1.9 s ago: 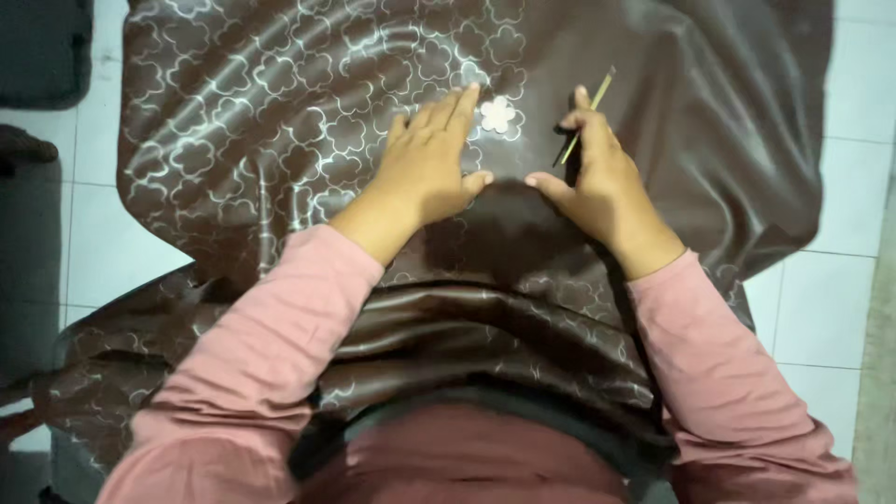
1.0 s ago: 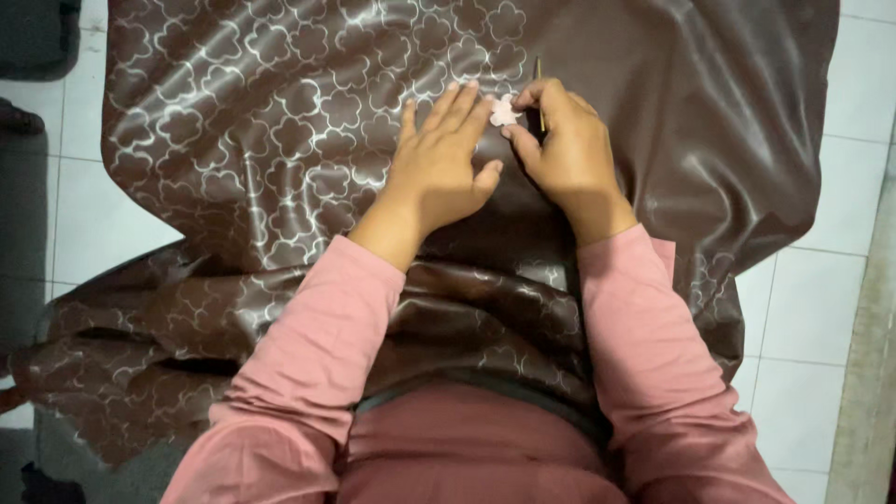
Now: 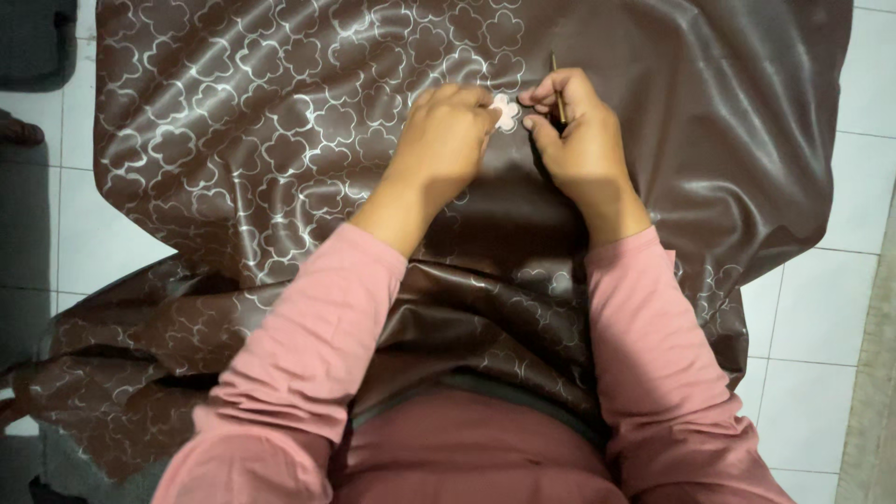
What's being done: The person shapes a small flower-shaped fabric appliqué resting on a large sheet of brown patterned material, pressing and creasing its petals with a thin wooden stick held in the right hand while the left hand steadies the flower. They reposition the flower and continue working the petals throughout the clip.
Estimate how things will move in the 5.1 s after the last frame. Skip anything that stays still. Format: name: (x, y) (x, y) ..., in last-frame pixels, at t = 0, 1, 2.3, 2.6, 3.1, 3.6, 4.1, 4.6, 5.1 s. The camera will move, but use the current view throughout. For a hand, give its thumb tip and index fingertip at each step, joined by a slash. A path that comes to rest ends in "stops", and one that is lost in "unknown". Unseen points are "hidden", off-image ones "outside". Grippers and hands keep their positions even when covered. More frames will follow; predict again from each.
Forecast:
thin golden stick: (559, 91) (564, 81) (582, 83) (578, 79) (574, 79) (546, 98) (537, 101) (541, 100) (526, 107)
left hand: (482, 132)/(496, 120) (485, 122)/(496, 120) (491, 118)/(499, 107) (488, 118)/(497, 108) (489, 115)/(496, 107) (488, 116)/(494, 107) (488, 116)/(495, 107) (490, 115)/(499, 108) (475, 111)/(497, 101)
right hand: (527, 115)/(540, 93) (546, 87)/(544, 78) (562, 86)/(578, 74) (559, 84)/(575, 69) (553, 84)/(568, 68) (525, 103)/(539, 94) (518, 107)/(529, 98) (521, 106)/(532, 97) (506, 110)/(515, 105)

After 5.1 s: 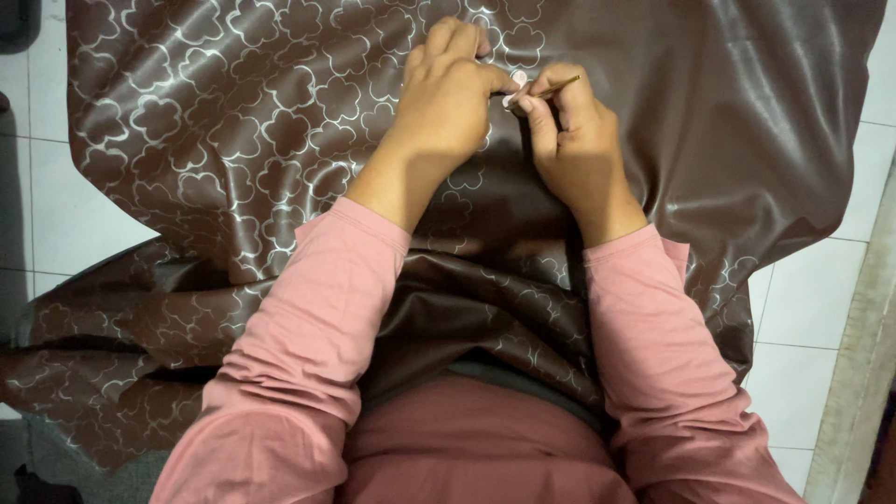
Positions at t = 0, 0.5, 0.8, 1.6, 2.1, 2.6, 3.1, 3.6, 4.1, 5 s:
small pale pink flower cutout: (515, 90) (515, 87) (513, 86) (512, 83) (511, 88) (509, 89) (512, 87) (501, 83) (501, 83) (504, 121)
thin golden stick: (549, 92) (543, 91) (546, 85) (542, 83) (536, 72) (545, 67) (596, 41) hidden hidden hidden
left hand: (490, 94)/(514, 84) (492, 109)/(510, 91) (507, 101)/(508, 86) (508, 102)/(504, 71) (505, 101)/(488, 33) (504, 98)/(483, 46) (504, 103)/(495, 61) (500, 112)/(483, 41) (496, 209)/(445, 91) (552, 216)/(508, 134)
right hand: (526, 95)/(536, 89) (532, 89)/(537, 83) (530, 85)/(537, 80) (524, 81)/(531, 75) (521, 71)/(526, 63) (537, 68)/(542, 62) (576, 39)/(592, 26) (586, 27)/(579, 9) (641, 58)/(632, 44) (600, 84)/(589, 68)

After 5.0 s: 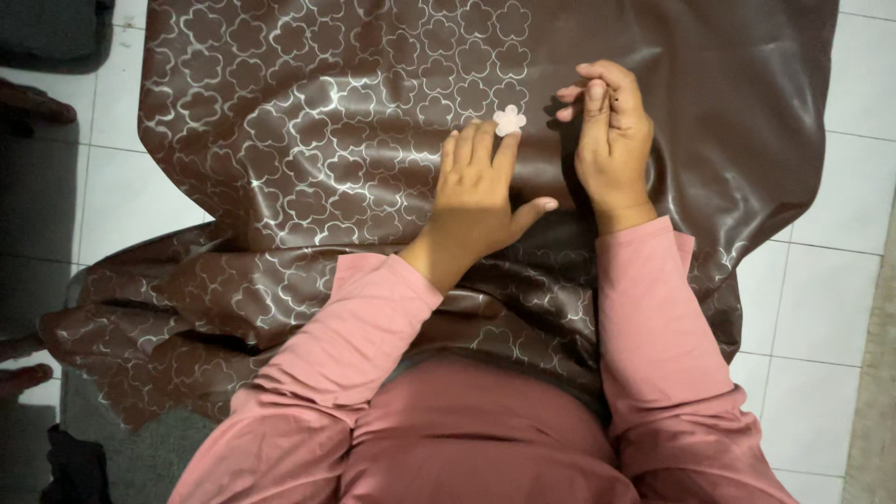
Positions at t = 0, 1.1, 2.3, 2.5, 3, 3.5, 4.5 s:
thin golden stick: hidden (585, 62) (632, 169) (634, 170) (621, 153) (646, 89) (585, 303)
large brown flower-patterned leather sheet: (472, 189) (472, 189) (472, 189) (472, 189) (459, 179) (443, 138) (461, 175)
left hand: (552, 204)/(512, 130) (440, 7)/outside (311, 87)/(254, 56) (218, 92)/(144, 81) (161, 95)/(170, 131) outside/(114, 27) (308, 332)/(316, 308)
right hand: (592, 86)/(583, 72) (557, 81)/(569, 56) (585, 179)/(610, 154) (585, 191)/(619, 157) (599, 176)/(602, 172) (625, 91)/(629, 85) (589, 326)/(590, 319)

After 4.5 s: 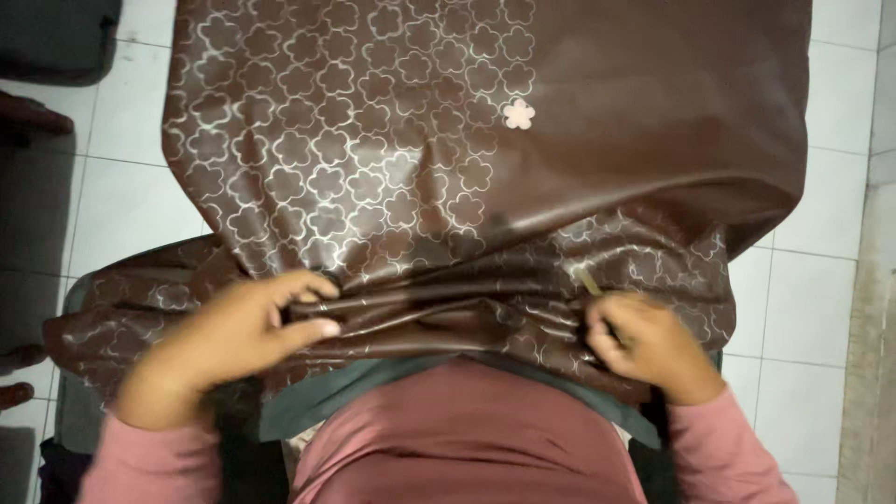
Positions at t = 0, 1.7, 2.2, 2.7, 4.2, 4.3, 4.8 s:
small pale pink flower cutout: (518, 113) (518, 113) (518, 113) (518, 113) (518, 113) (518, 113) (514, 61)
thin golden stick: (595, 294) hidden hidden outside hidden (778, 322) (647, 71)
large brown flower-patterned leather sheet: (473, 175) (484, 144) (484, 144) (484, 144) (467, 190) (469, 192) (476, 174)
left hand: (331, 324)/(336, 303) (423, 5)/outside unknown
right hand: (600, 316)/(602, 309) outside unknown

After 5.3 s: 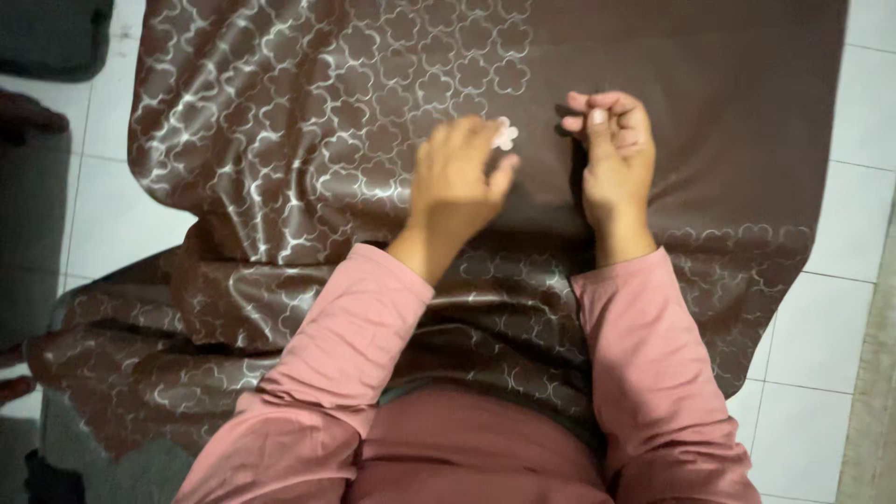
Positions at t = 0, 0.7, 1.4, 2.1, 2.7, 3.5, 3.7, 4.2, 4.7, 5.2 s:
small pale pink flower cutout: (501, 133) (500, 113) (502, 115) (503, 115) (502, 119) (501, 115) (503, 113) (509, 110) (512, 116) (513, 118)
thin golden stick: (625, 100) (603, 115) (611, 92) (554, 77) (542, 86) (531, 90) (537, 88) (550, 94) (548, 90) (542, 96)
left hand: (511, 163)/(500, 126) (539, 191)/(506, 131) (548, 190)/(511, 128) (550, 194)/(513, 126) (550, 198)/(515, 131) (546, 201)/(517, 135) (544, 200)/(517, 130) (512, 141)/(515, 123) (494, 118)/(504, 117) (496, 110)/(503, 114)
right hand: (599, 109)/(596, 100) (603, 105)/(583, 93) (630, 82)/(598, 73) (543, 83)/(543, 72) (531, 92)/(533, 83) (522, 91)/(521, 85) (528, 90)/(529, 85) (538, 95)/(540, 93) (539, 91)/(542, 87) (533, 101)/(536, 97)

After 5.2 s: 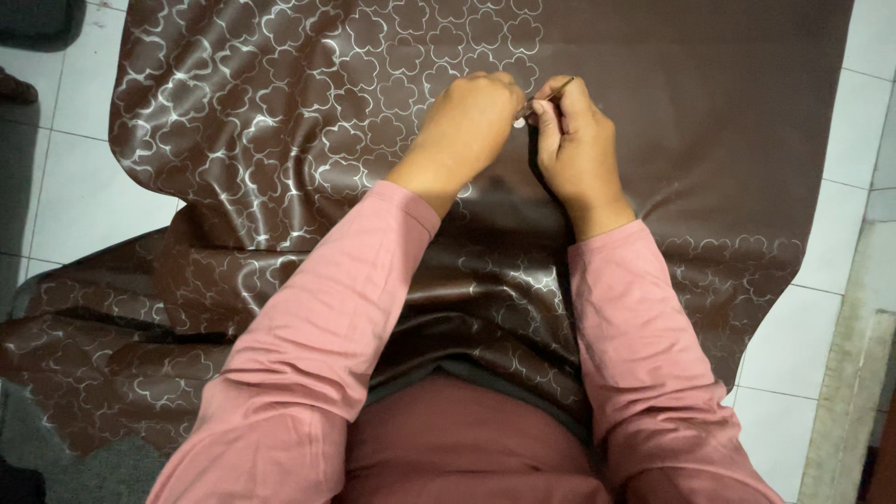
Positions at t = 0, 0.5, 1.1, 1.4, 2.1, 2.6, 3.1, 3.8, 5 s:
small pale pink flower cutout: (519, 116) (518, 113) (517, 111) (515, 111) (511, 110) (513, 107) (508, 105) (508, 111) (495, 145)
thin golden stick: (552, 95) (551, 104) (542, 107) (548, 102) (535, 111) (535, 102) (533, 102) (536, 91) (600, 99)
left hand: (502, 107)/(508, 111) (501, 109)/(512, 107) (512, 100)/(514, 81) (510, 98)/(515, 79) (495, 106)/(508, 86) (511, 107)/(513, 84) (501, 118)/(479, 8) (504, 122)/(481, 28) (547, 229)/(504, 152)
right hand: (542, 100)/(545, 96) (540, 107)/(545, 104) (528, 111)/(530, 108) (534, 108)/(536, 105) (523, 115)/(522, 112) (525, 103)/(529, 98) (520, 104)/(522, 99) (529, 94)/(530, 90) (588, 96)/(592, 88)

